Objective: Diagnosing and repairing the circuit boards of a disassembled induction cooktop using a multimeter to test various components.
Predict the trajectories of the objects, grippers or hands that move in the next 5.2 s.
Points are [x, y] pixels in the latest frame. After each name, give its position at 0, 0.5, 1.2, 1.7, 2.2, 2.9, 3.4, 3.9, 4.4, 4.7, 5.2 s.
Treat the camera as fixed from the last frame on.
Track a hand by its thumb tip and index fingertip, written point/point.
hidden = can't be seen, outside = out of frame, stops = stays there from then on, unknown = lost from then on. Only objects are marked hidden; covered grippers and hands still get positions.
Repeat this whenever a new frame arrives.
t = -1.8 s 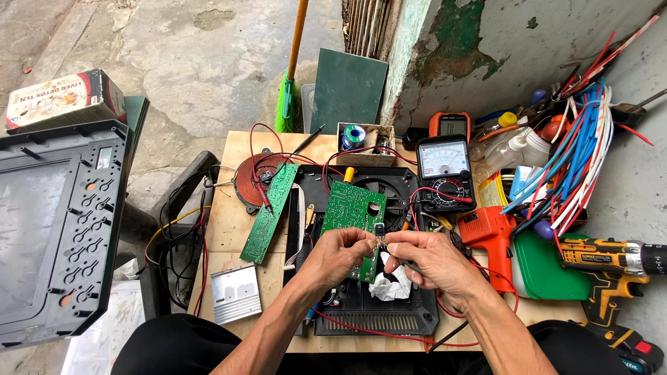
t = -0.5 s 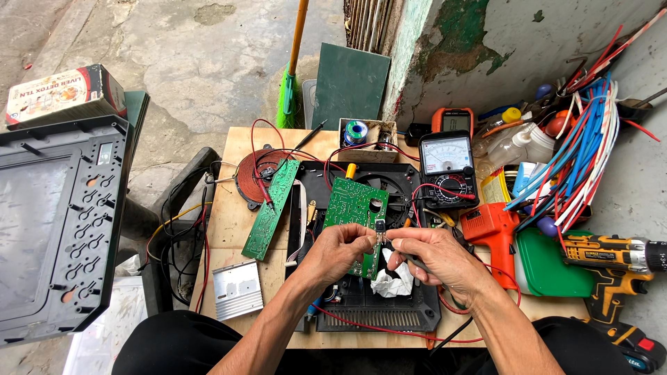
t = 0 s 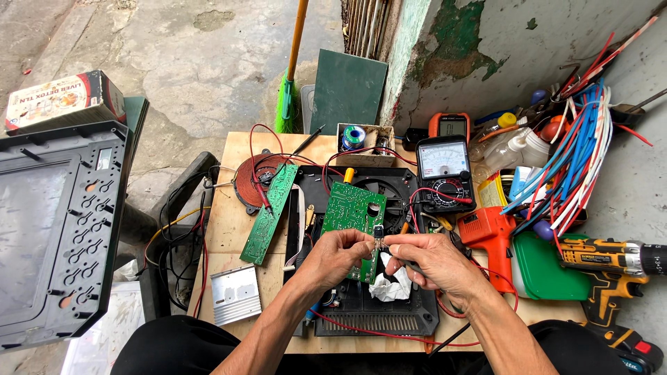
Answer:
grey test probe with black lead: [411, 266] [411, 266] [411, 266] [410, 235] [410, 232] [405, 235] [409, 265] stops
right hand: [393, 251]/[380, 238] [394, 252]/[379, 238] [393, 252]/[378, 240] [395, 236]/[386, 242] [392, 236]/[388, 238] [391, 238]/[386, 242] [393, 250]/[378, 242] [391, 251]/[380, 247] [392, 251]/[379, 249] [392, 252]/[376, 249] [389, 253]/[381, 252]

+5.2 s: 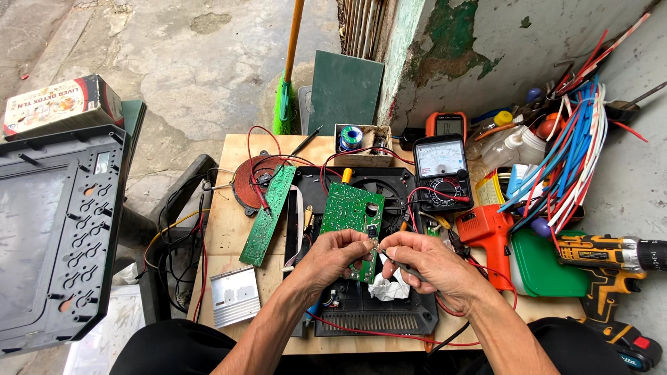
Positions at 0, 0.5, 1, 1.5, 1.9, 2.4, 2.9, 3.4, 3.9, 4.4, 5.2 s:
green and tan main circuit board: [350, 228] [350, 228] [350, 228] [350, 228] [350, 228] [350, 228] [352, 234] [378, 243] [380, 255] [376, 233] [340, 239]
grey test probe with red lead: hidden hidden hidden hidden [344, 240] [436, 221] [423, 244] hidden hidden hidden hidden
grey test probe with black lead: [405, 268] [406, 268] [406, 267] [398, 282] [390, 295] hidden hidden hidden hidden hidden hidden
small black transistor: [372, 232] [372, 233] [372, 230] [414, 220] hidden hidden hidden hidden hidden hidden hidden
left hand: [372, 244]/[371, 249] [373, 245]/[373, 248] [372, 243]/[373, 245] [365, 233]/[371, 231] [322, 205]/[327, 200] [319, 234]/[314, 231] [329, 244]/[327, 243] [361, 259]/[361, 257] [324, 259]/[331, 252] [317, 248]/[329, 253] [305, 256]/[298, 235]
right hand: [387, 253]/[379, 252] [388, 254]/[380, 252] [389, 248]/[381, 249] [406, 229]/[403, 226] [355, 275]/[352, 277] [435, 251]/[429, 251] [413, 261]/[409, 258] [405, 227]/[396, 248] [398, 245]/[394, 264] [395, 242]/[397, 235] [374, 270]/[373, 267]

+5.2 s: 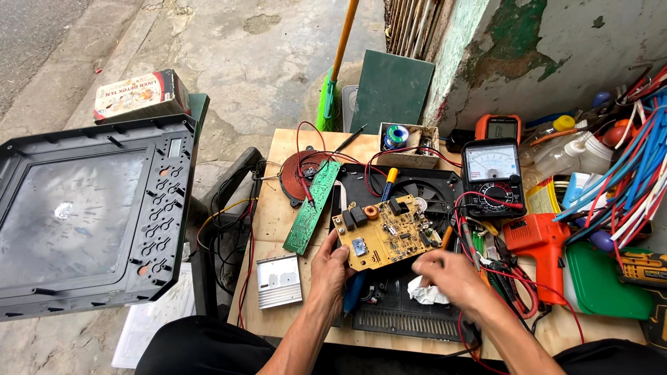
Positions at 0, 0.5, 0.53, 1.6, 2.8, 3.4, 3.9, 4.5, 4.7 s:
green and tan main circuit board: [386, 232] [387, 230] [387, 231] [390, 230] [392, 233] [393, 231] [397, 210] [411, 212] [416, 213]
crumpled white tissue: [426, 293] [426, 293] [426, 293] [426, 293] [426, 293] [426, 293] [426, 293] [426, 293] [434, 280]
left hand: [346, 248]/[339, 227] [344, 246]/[338, 226] [345, 246]/[339, 226] [346, 247]/[340, 228] [362, 252]/[358, 246] [362, 251]/[357, 249] [362, 233]/[368, 224] [409, 286]/[411, 283] [425, 296]/[421, 290]
right hand: [416, 268]/[414, 265] [479, 219]/[481, 198] [470, 223]/[470, 207] [445, 237]/[444, 225] [431, 241]/[440, 226] [433, 245]/[439, 226] [415, 244]/[413, 226] [441, 225]/[435, 222] [447, 225]/[438, 223]

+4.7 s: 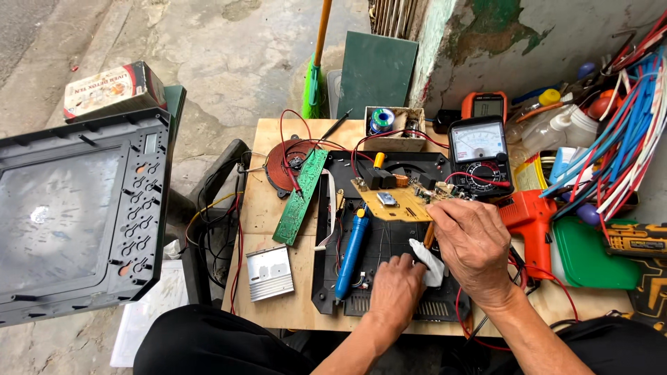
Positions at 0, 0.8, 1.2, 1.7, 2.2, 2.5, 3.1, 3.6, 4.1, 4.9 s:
green and tan main circuit board: [404, 200] [407, 214] [408, 219] [411, 220] [410, 222] [404, 227] [404, 216] [402, 223] [406, 232] [406, 232]
crumpled white tissue: [429, 265] [346, 232] [344, 239] [348, 236] [351, 239] [333, 232] [333, 240] [337, 241] [342, 219] [347, 222]
left hand: [421, 281]/[417, 275] [347, 225]/[356, 220] [362, 248]/[364, 239] [359, 240]/[359, 238] [363, 247]/[361, 239] [331, 240]/[342, 236] [335, 246]/[334, 228] [339, 242]/[346, 230] [337, 221]/[345, 219] [336, 233]/[339, 212]
right hand: [438, 210]/[428, 208] [426, 229]/[413, 225] [422, 233]/[410, 230] [411, 251]/[397, 243] [414, 251]/[400, 243] [412, 241]/[407, 233] [422, 206]/[433, 201] [431, 209]/[436, 197] [499, 211]/[496, 203] [500, 233]/[499, 225]

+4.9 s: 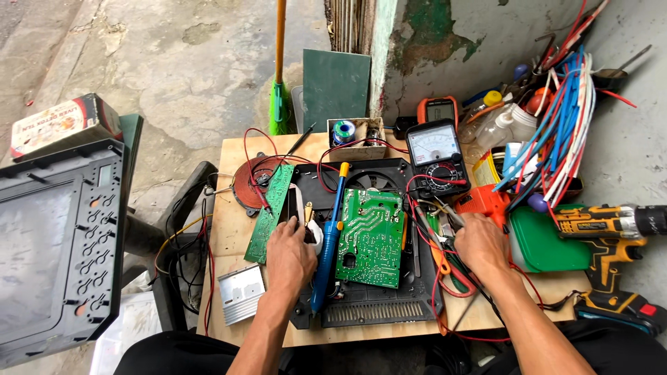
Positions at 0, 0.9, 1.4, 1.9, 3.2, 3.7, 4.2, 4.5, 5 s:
crumpled white tissue: [314, 235] [289, 248] stops
grey test probe with red lead: [452, 216] [385, 237] [275, 238] [284, 243] [304, 236] [337, 222] stops
grey test probe with black lead: hidden [412, 249] [416, 194] [419, 210] [423, 235] [421, 236] [412, 238] stops
left hand: [305, 247]/[306, 226] [332, 237]/[337, 216] [295, 217]/[299, 221] [311, 227]/[314, 222] [328, 229]/[333, 223] [358, 216]/[360, 212] stops
right hand: [462, 230]/[461, 222] [395, 253]/[398, 251] [420, 206]/[415, 177] [407, 202]/[413, 195] [408, 224]/[406, 217] [404, 226]/[403, 217] [396, 228]/[394, 220] stops

